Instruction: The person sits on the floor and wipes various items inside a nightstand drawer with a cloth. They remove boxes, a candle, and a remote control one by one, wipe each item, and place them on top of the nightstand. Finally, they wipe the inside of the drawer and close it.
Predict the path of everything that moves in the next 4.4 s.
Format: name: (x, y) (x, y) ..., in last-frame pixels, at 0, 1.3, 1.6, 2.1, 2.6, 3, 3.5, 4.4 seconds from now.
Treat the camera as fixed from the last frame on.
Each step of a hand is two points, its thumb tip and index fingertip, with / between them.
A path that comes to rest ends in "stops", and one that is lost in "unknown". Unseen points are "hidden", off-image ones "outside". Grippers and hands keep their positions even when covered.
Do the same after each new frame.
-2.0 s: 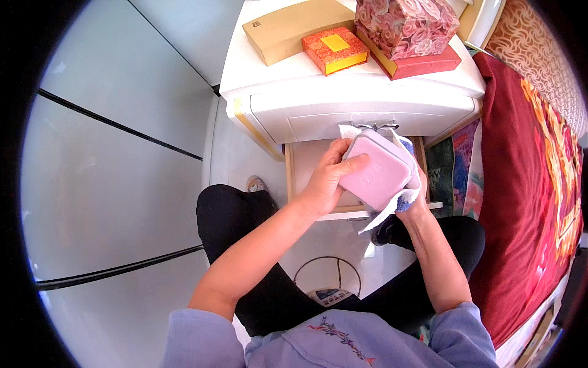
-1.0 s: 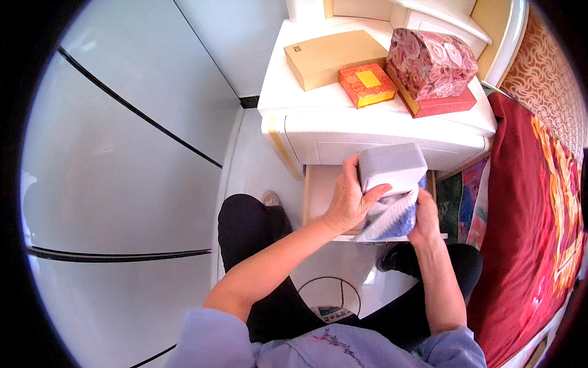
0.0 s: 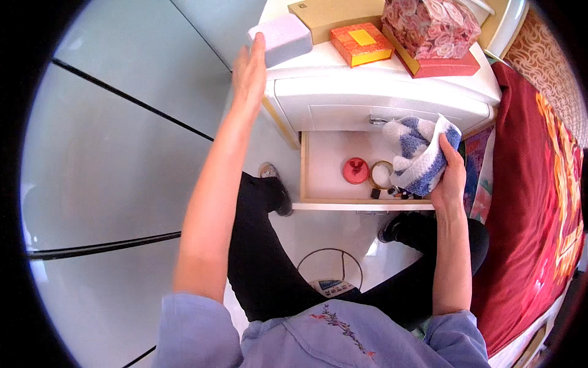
blue and white cloth: (421, 155) (377, 137) (406, 142) (403, 129) (399, 137) (414, 132) (410, 131) (419, 142)
round red box with bow: (356, 170) (373, 166) (393, 145) (392, 157) (380, 127) (393, 144) (395, 155) (384, 129)
left hand: (258, 39)/(250, 50) (388, 184)/(390, 140) (399, 175)/(389, 122) (396, 181)/(395, 129) (391, 161)/(372, 106) (394, 176)/(387, 119) (396, 186)/(388, 127) (391, 162)/(368, 109)
right hand: (442, 136)/(430, 134) (380, 161)/(381, 143) (407, 135)/(405, 127) (394, 148)/(400, 137) (387, 164)/(391, 152) (406, 141)/(408, 133) (403, 142)/(406, 136) (423, 140)/(412, 132)

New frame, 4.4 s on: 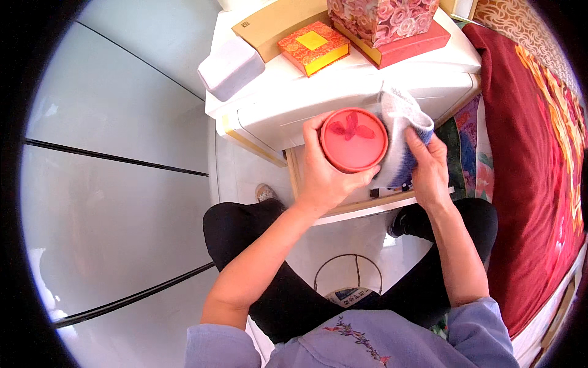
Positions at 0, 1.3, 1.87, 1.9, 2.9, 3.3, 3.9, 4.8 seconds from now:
blue and white cloth: (402, 136) (401, 134) (397, 143) (397, 142) (388, 198) (387, 190) (374, 207) (383, 161)
round red box with bow: (354, 140) (373, 152) (368, 155) (367, 155) (380, 170) (367, 163) (364, 166) (354, 159)
left hand: (376, 166)/(337, 115) (364, 155)/(356, 140) (373, 158)/(364, 144) (374, 160)/(363, 145) (381, 179)/(374, 144) (363, 154)/(355, 135) (365, 157)/(355, 136) (371, 155)/(344, 145)
right hand: (406, 133)/(392, 126) (387, 137)/(383, 127) (391, 132)/(383, 124) (389, 133)/(381, 125) (395, 127)/(385, 139) (393, 126)/(381, 139) (383, 129)/(364, 147) (374, 146)/(361, 154)

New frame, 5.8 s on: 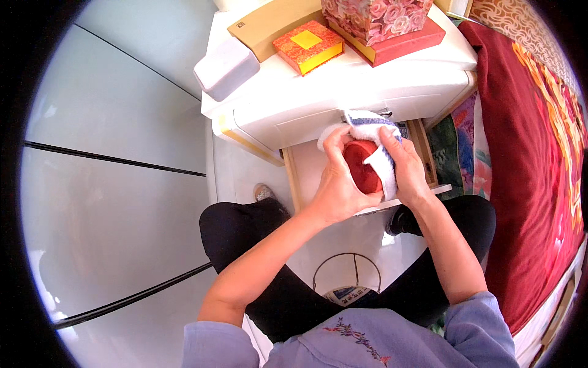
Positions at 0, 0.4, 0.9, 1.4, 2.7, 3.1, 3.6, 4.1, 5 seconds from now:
blue and white cloth: (377, 141) (382, 159) (384, 149) (438, 144) (380, 146) (370, 188) (399, 189) (426, 180) (401, 128)
round red box with bow: (363, 166) (365, 159) (251, 60) (218, 57) stops
roll of tape: hidden hidden hidden (379, 172) hidden (354, 164) (401, 148) (415, 136) hidden
plastic-wrapped gray remote control: (402, 131) (402, 131) (402, 131) (402, 131) (402, 131) (402, 131) (402, 131) (402, 137) (384, 174)
left hand: (382, 190)/(349, 127) (366, 180)/(368, 133) (268, 78)/(234, 33) (266, 92)/(230, 80) (351, 168)/(352, 167) (334, 172)/(328, 168) (380, 156)/(367, 144) (406, 159)/(388, 135) (392, 194)/(380, 163)
right hand: (384, 129)/(364, 140) (385, 128)/(368, 145) (412, 116)/(398, 117) (459, 116)/(448, 118) (365, 170)/(369, 155) (350, 209)/(349, 204) (381, 218)/(380, 210) (411, 205)/(413, 199) (394, 138)/(391, 121)

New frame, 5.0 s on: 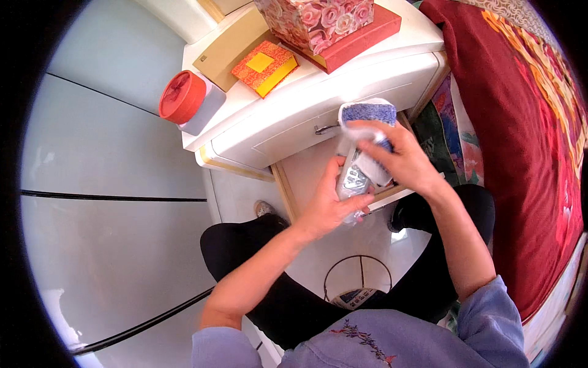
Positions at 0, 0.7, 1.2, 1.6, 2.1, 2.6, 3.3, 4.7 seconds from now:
blue and white cloth: (369, 129) (366, 128) (374, 102) (374, 119) (386, 120) (386, 116) (358, 113) (378, 111)
plastic-wrapped gray remote control: (355, 179) (353, 177) (370, 172) (345, 153) (345, 146) (340, 146) (349, 170) (341, 148)
left hand: (372, 197)/(357, 167) (327, 162)/(361, 172) (354, 160)/(374, 173) (328, 154)/(350, 146) (330, 145)/(351, 141) (323, 148)/(347, 146) (330, 154)/(359, 158) (319, 142)/(350, 142)
right hand: (363, 141)/(359, 123) (364, 130)/(360, 115) (380, 121)/(377, 111) (360, 146)/(365, 108) (374, 149)/(358, 130) (379, 140)/(370, 122) (363, 157)/(346, 134) (381, 149)/(358, 125)

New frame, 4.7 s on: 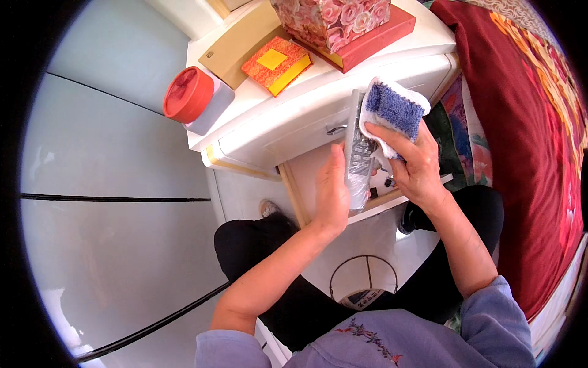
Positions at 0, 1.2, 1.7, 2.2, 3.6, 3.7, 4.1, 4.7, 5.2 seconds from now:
blue and white cloth: (393, 112) (385, 108) (395, 117) (400, 117) (391, 119) (387, 120) (375, 130) (367, 128) (371, 135)
plastic-wrapped gray remote control: (359, 151) (359, 158) (356, 148) (359, 147) (361, 156) (356, 156) (354, 169) (350, 175) (348, 163)
left hand: (333, 143)/(364, 144) (341, 152)/(367, 155) (335, 148)/(360, 150) (338, 147)/(363, 145) (346, 147)/(366, 141) (340, 147)/(360, 140) (328, 146)/(356, 142) (321, 144)/(348, 136) (320, 142)/(349, 133)
right hand: (395, 151)/(374, 126) (383, 143)/(370, 121) (387, 148)/(377, 128) (391, 156)/(378, 131) (388, 154)/(377, 133) (385, 158)/(373, 137) (378, 165)/(355, 143) (370, 169)/(351, 151) (374, 174)/(352, 155)

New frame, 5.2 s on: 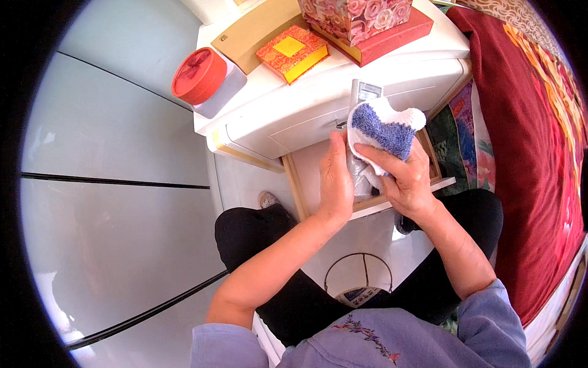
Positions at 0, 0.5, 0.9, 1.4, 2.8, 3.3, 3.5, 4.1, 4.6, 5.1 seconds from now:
blue and white cloth: (382, 131) (364, 154) (416, 103) (397, 112) (412, 105) (405, 112) (424, 105) (385, 100) (354, 152) (399, 140)
plastic-wrapped gray remote control: (358, 156) (347, 105) (378, 152) (366, 150) (377, 149) (374, 155) (387, 169) (374, 174) (374, 166) (374, 158)
left hand: (333, 133)/(360, 127) (315, 124)/(351, 118) (353, 145)/(381, 148) (344, 143)/(371, 144) (355, 141)/(382, 153) (354, 145)/(365, 144) (374, 160)/(391, 167) (364, 143)/(394, 158) (347, 149)/(364, 146) (360, 145)/(383, 157)
right hand: (383, 170)/(363, 148) (370, 190)/(347, 173) (403, 120)/(402, 95) (383, 140)/(383, 109) (401, 117)/(406, 112) (393, 132)/(402, 127) (417, 109)/(418, 107) (386, 140)/(385, 124) (370, 196)/(354, 182) (396, 132)/(394, 123)

